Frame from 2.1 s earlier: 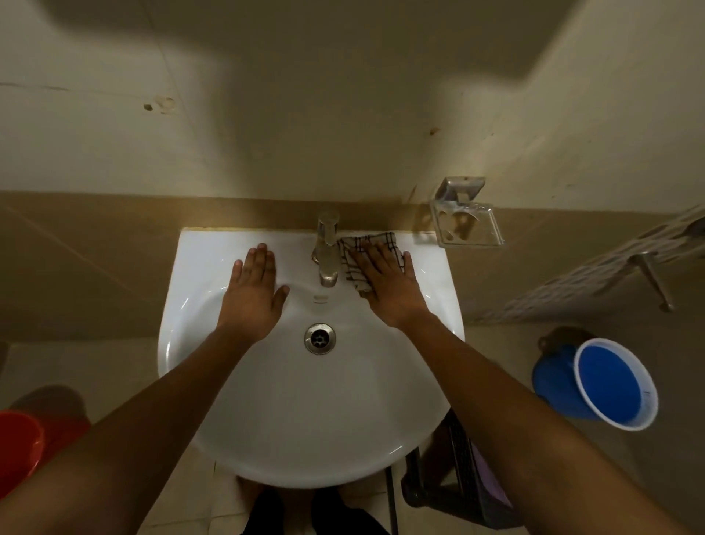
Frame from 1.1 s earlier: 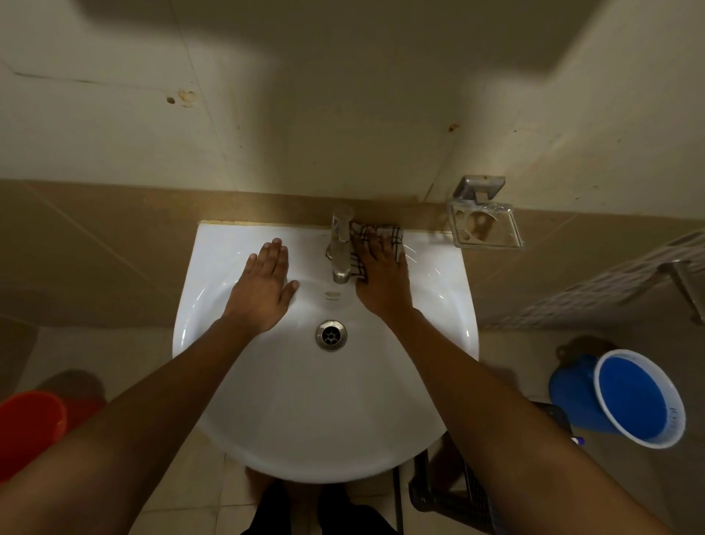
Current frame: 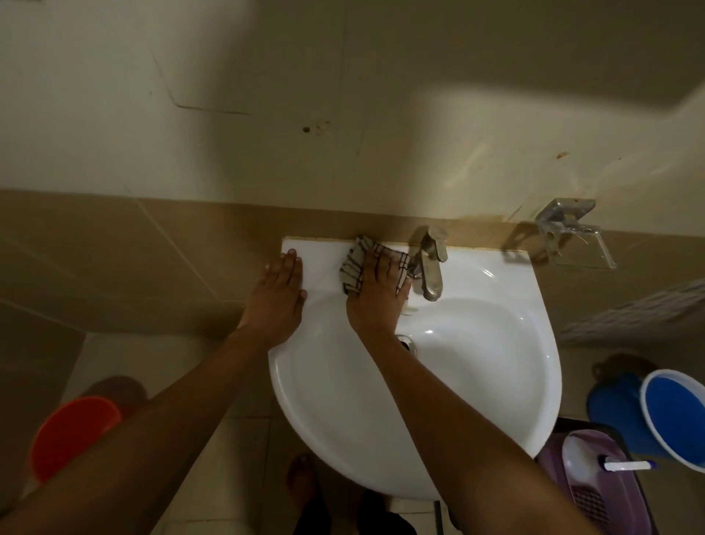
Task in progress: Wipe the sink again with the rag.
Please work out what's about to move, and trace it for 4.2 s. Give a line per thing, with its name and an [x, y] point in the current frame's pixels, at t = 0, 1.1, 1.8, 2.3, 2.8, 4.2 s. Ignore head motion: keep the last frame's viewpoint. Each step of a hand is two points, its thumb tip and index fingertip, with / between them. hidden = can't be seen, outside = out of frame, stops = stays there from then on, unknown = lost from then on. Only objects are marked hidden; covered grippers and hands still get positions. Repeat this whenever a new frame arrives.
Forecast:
beige checkered rag: [374, 267] [289, 340] [412, 467] [469, 481] [508, 454] [508, 321]
left hand: [301, 289]/[294, 256] [250, 330]/[260, 324] [333, 441]/[327, 411] [354, 465]/[344, 450] [349, 457]/[336, 449] [316, 354]/[300, 310]
right hand: [358, 290]/[377, 250] [266, 372]/[279, 323] [406, 505]/[403, 455] [438, 503]/[434, 462] [482, 459]/[476, 439] [501, 353]/[484, 311]

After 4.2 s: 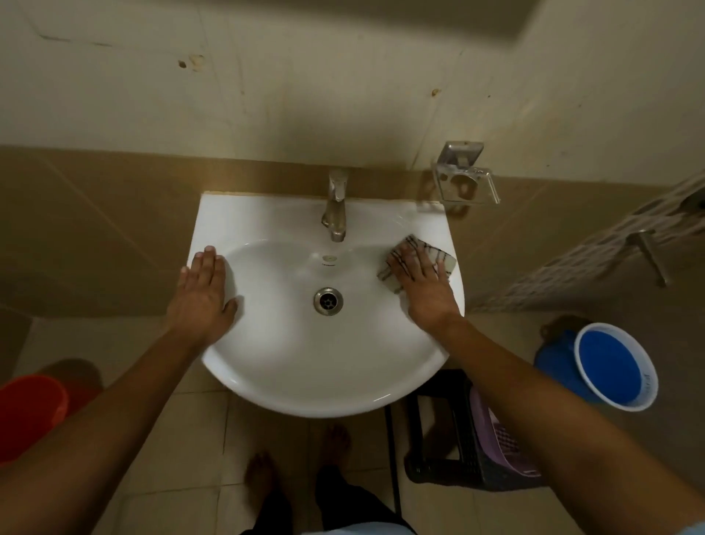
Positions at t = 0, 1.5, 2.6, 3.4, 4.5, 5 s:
beige checkered rag: [418, 264] [406, 256] [285, 300] [274, 342] [295, 312] [385, 308]
left hand: [234, 300]/[215, 259] [228, 291]/[213, 256] [200, 293]/[210, 252] [202, 293]/[210, 251] [261, 271]/[281, 283] [394, 290]/[386, 267]
right hand: [413, 294]/[396, 255] [397, 255]/[426, 263] [301, 327]/[282, 293] [276, 358]/[275, 340] [338, 287]/[291, 287] [393, 308]/[383, 289]

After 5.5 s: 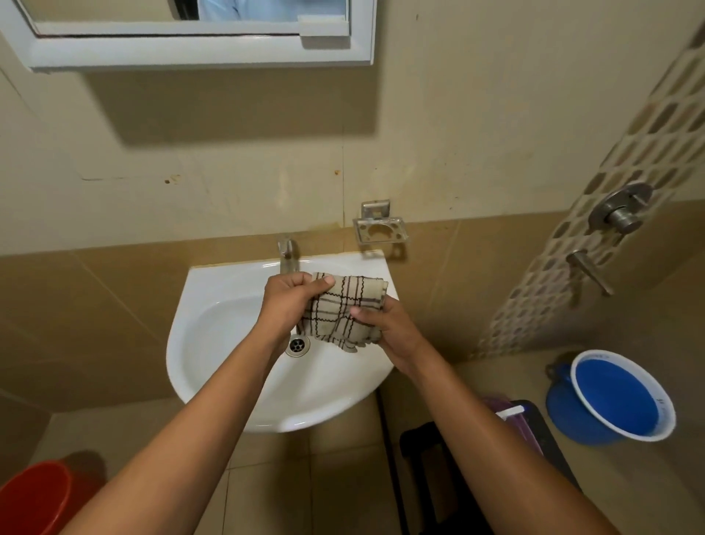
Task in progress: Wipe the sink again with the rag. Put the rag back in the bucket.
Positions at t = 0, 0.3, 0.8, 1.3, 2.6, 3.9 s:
beige checkered rag: [344, 310] [342, 304] [289, 297] [396, 339] [542, 476] [513, 472]
left hand: [335, 278]/[324, 293] [332, 286]/[329, 282] [282, 299]/[286, 285] [375, 339]/[389, 317] [532, 483]/[533, 465] [495, 470]/[490, 472]
right hand: [348, 308]/[346, 297] [346, 302]/[346, 287] [284, 297]/[293, 273] [408, 356]/[415, 331] [556, 480]/[553, 469] [494, 477]/[526, 469]

